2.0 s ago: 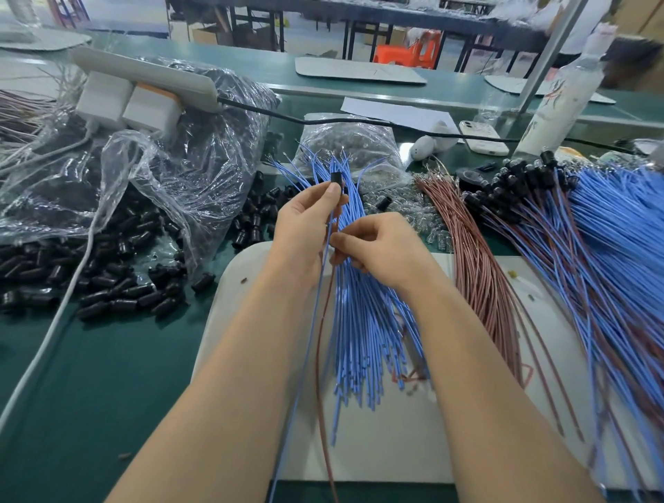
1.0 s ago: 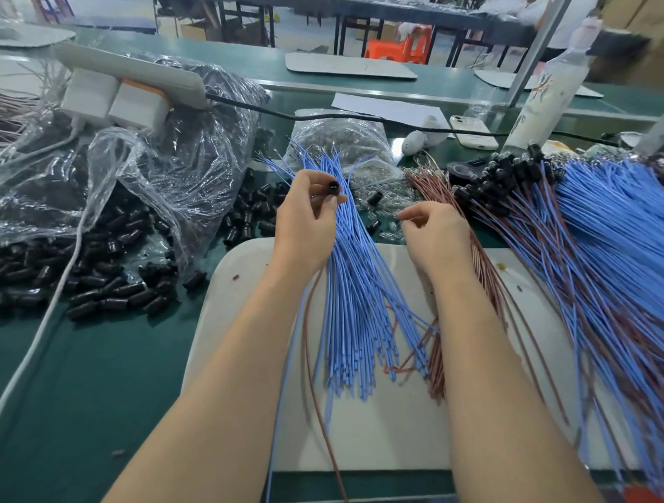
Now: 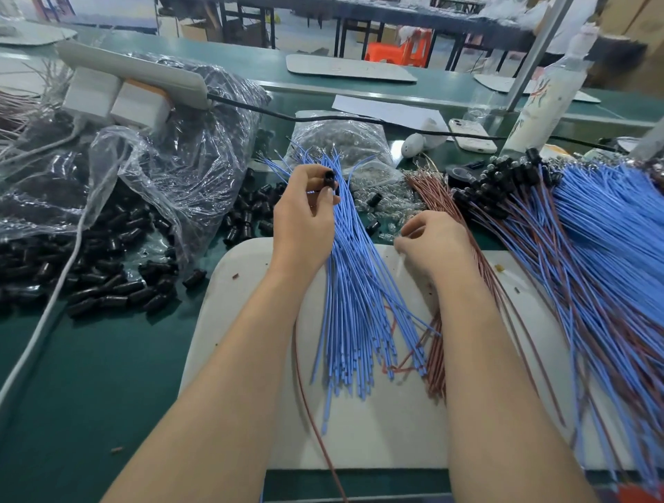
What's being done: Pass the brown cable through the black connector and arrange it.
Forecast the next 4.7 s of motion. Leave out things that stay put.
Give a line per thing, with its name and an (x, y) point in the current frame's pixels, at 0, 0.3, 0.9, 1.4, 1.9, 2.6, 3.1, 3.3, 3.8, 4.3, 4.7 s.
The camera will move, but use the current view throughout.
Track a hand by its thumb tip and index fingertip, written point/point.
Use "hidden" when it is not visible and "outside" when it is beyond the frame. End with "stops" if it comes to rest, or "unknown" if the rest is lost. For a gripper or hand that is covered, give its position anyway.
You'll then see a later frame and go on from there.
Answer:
black connector: (331, 180) (335, 184) (354, 196) (359, 195) (332, 186) (334, 193) (356, 206) (360, 211) (359, 217) (363, 210) (362, 211)
brown cable: (296, 358) (297, 360) (293, 373) (287, 434) (287, 409) (289, 413) (282, 430) (278, 441) (276, 459) hidden hidden
small clear bulb: hidden (401, 220) (370, 199) (363, 193) (356, 186) (347, 193) (370, 204) (370, 205) (367, 212) (372, 203) (368, 206)
left hand: (326, 188)/(333, 173) (331, 191)/(340, 178) (347, 203)/(359, 192) (346, 213)/(352, 213) (327, 193)/(329, 193) (323, 193)/(327, 197) (349, 211)/(355, 197) (353, 213)/(360, 204) (356, 220)/(361, 216) (361, 213)/(358, 211) (359, 215)/(358, 213)
right hand: (401, 236)/(399, 232) (404, 214)/(407, 215) (380, 194)/(370, 192) (352, 194)/(362, 200) (360, 189)/(355, 173) (357, 192)/(351, 192) (374, 201)/(368, 197) (374, 208)/(371, 201) (372, 211)/(367, 205) (374, 198)/(372, 197) (369, 203)/(365, 205)

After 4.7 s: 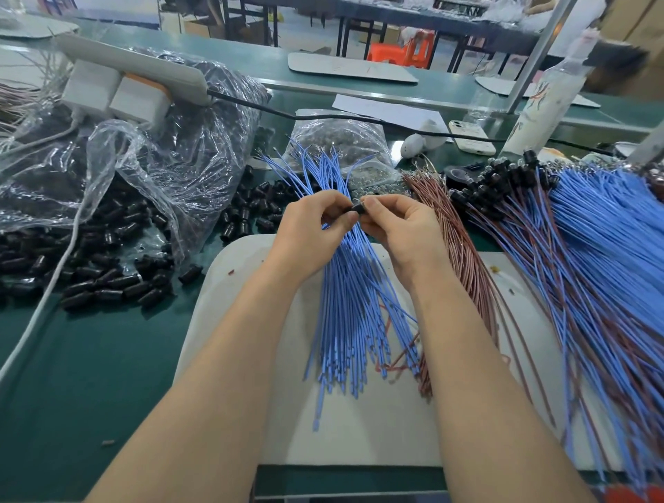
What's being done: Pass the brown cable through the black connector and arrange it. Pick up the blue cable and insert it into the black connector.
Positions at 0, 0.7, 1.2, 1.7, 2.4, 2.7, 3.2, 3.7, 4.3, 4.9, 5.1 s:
black connector: (358, 209) (366, 214) (357, 207) (336, 195) (343, 199) (352, 198) (356, 207) outside hidden hidden hidden
blue cable: hidden hidden (286, 341) (277, 384) (262, 453) (255, 487) (334, 378) (423, 255) (538, 343) hidden hidden
brown cable: hidden (278, 350) (289, 347) (279, 395) (262, 473) (264, 462) (336, 373) (421, 266) (545, 340) hidden hidden
small clear bulb: (364, 204) (392, 191) (412, 182) (370, 193) (353, 197) (361, 193) (378, 104) outside hidden hidden hidden
left hand: (355, 213)/(354, 212) (364, 219)/(366, 219) (355, 216)/(358, 215) (335, 206)/(344, 190) (337, 208)/(351, 196) (349, 203)/(356, 194) (354, 213)/(358, 213) outside (538, 213)/(524, 217) (401, 132)/(401, 138) (264, 142)/(270, 134)
right hand: (365, 202)/(362, 203) (368, 208)/(365, 210) (417, 177)/(413, 183) (372, 192)/(371, 189) (359, 193)/(354, 192) (366, 191)/(362, 185) (364, 201)/(362, 199) (435, 139)/(401, 158) (573, 255)/(572, 259) (400, 181)/(397, 182) (309, 197)/(294, 192)

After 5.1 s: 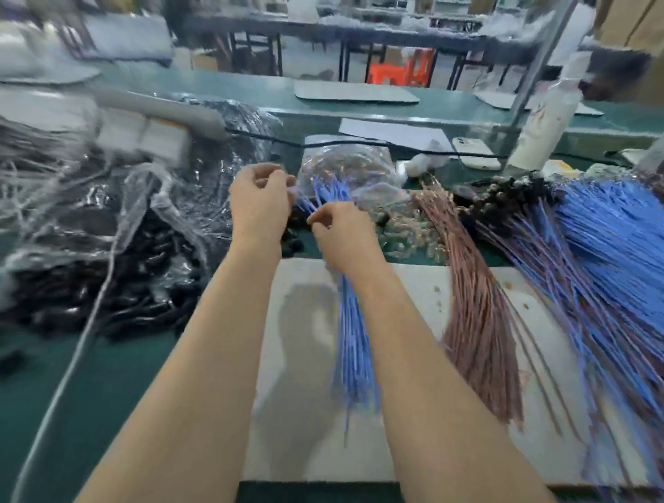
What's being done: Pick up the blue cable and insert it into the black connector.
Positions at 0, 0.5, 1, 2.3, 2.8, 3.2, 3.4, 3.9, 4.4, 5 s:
black connector: hidden hidden hidden (374, 215) (312, 205) (352, 221) (347, 237) (339, 229) (346, 214) (351, 224)
blue cable: hidden hidden hidden hidden hidden hidden (370, 261) (427, 202) (454, 187) (454, 183)
left hand: (278, 175)/(284, 167) (227, 165)/(230, 155) (240, 169)/(244, 160) (379, 220)/(380, 213) (314, 211)/(320, 210) (356, 221)/(351, 217) (350, 234)/(344, 231) (344, 226)/(338, 227) (353, 215)/(347, 213) (354, 227)/(352, 220)
right hand: (321, 222)/(307, 217) (302, 218)/(289, 205) (306, 211)/(295, 205) (376, 207)/(384, 208) (369, 281)/(372, 271) (377, 258)/(382, 264) (372, 250)/(370, 263) (426, 177)/(420, 181) (445, 187)/(441, 190) (420, 194)/(419, 194)

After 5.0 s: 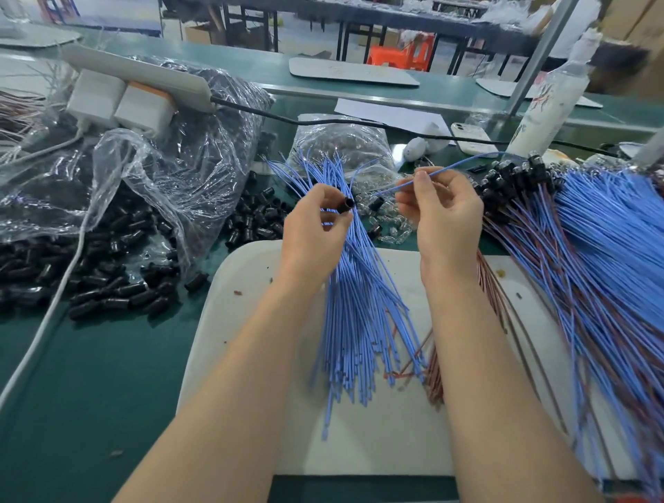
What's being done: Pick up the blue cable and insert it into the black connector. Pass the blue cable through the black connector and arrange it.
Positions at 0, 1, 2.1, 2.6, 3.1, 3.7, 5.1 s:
black connector: (345, 205) (362, 207) (342, 170) (317, 191) (342, 185) (321, 184) (338, 183)
blue cable: (456, 164) (432, 159) (379, 124) (277, 335) (339, 369) (337, 371) (314, 346)
left hand: (348, 209)/(346, 202) (367, 212)/(363, 204) (345, 177)/(355, 181) (309, 185)/(322, 192) (343, 192)/(344, 195) (326, 186)/(332, 192) (340, 191)/(353, 193)
right hand: (420, 176)/(418, 175) (372, 184)/(371, 179) (342, 205)/(343, 178) unknown

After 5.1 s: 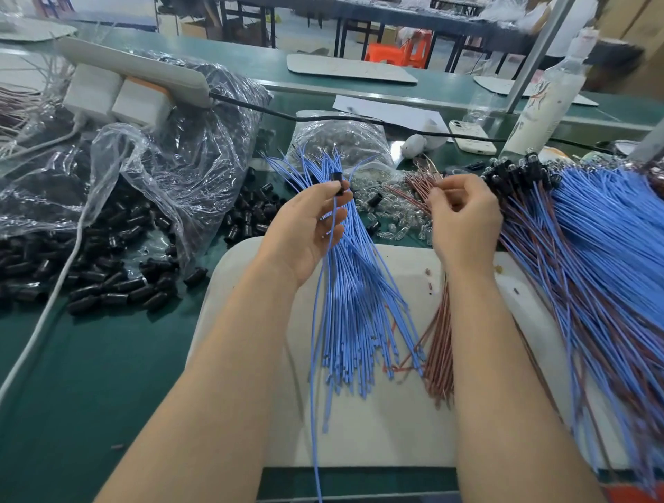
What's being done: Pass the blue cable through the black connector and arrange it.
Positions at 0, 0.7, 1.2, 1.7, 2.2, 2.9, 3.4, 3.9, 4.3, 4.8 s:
black connector: (337, 179) (341, 177) (359, 195) (361, 205) (364, 212) (367, 187) (349, 186) (331, 184) (346, 189) (341, 187)
blue cable: (313, 342) (315, 343) (311, 354) (298, 376) (296, 390) (297, 381) (304, 365) (310, 351) stops
brown cable: (427, 193) (453, 176) (457, 177) (473, 167) (466, 158) (406, 169) (362, 260) (321, 346) stops
left hand: (339, 187)/(352, 190) (344, 186)/(348, 182) (359, 202)/(365, 200) (359, 210)/(366, 201) (364, 213)/(368, 201) (371, 192)/(378, 181) unknown
right hand: (437, 188)/(435, 183) (444, 169)/(440, 172) (384, 188)/(380, 183) (449, 168)/(450, 156) (430, 165)/(423, 161) (371, 170)/(353, 164) unknown

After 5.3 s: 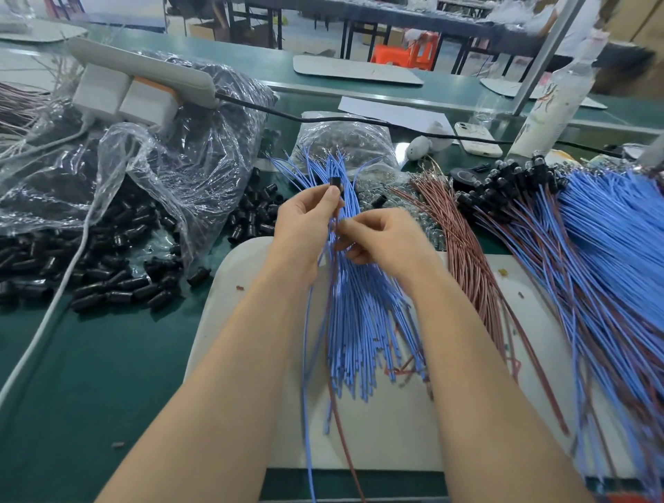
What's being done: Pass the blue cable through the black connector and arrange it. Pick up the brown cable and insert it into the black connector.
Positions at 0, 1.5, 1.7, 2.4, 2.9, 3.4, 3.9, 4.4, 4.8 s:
black connector: (335, 184) (354, 194) (362, 195) (370, 191) (370, 192) (369, 213) (350, 175) (345, 189) (345, 196)
blue cable: (305, 347) (302, 377) (303, 389) (283, 417) (281, 396) (279, 447) (289, 357) (292, 348) (297, 351)
brown cable: (329, 347) (333, 387) (335, 392) (331, 376) (329, 381) (319, 368) (335, 351) (345, 347) (347, 350)
left hand: (332, 192)/(336, 192) (347, 203)/(360, 189) (348, 208)/(362, 187) (370, 205)/(369, 211) (370, 206)/(366, 214) (363, 217)/(360, 222) (353, 191)/(352, 193) (345, 187)/(346, 181) (353, 201)/(349, 195)
right hand: (344, 220)/(338, 233) (361, 198)/(362, 188) (358, 200)/(361, 190) (366, 193)/(364, 192) (366, 193)/(369, 190) (372, 196)/(369, 200) (368, 179)/(352, 205) (347, 220)/(341, 223) (349, 222)/(349, 224)

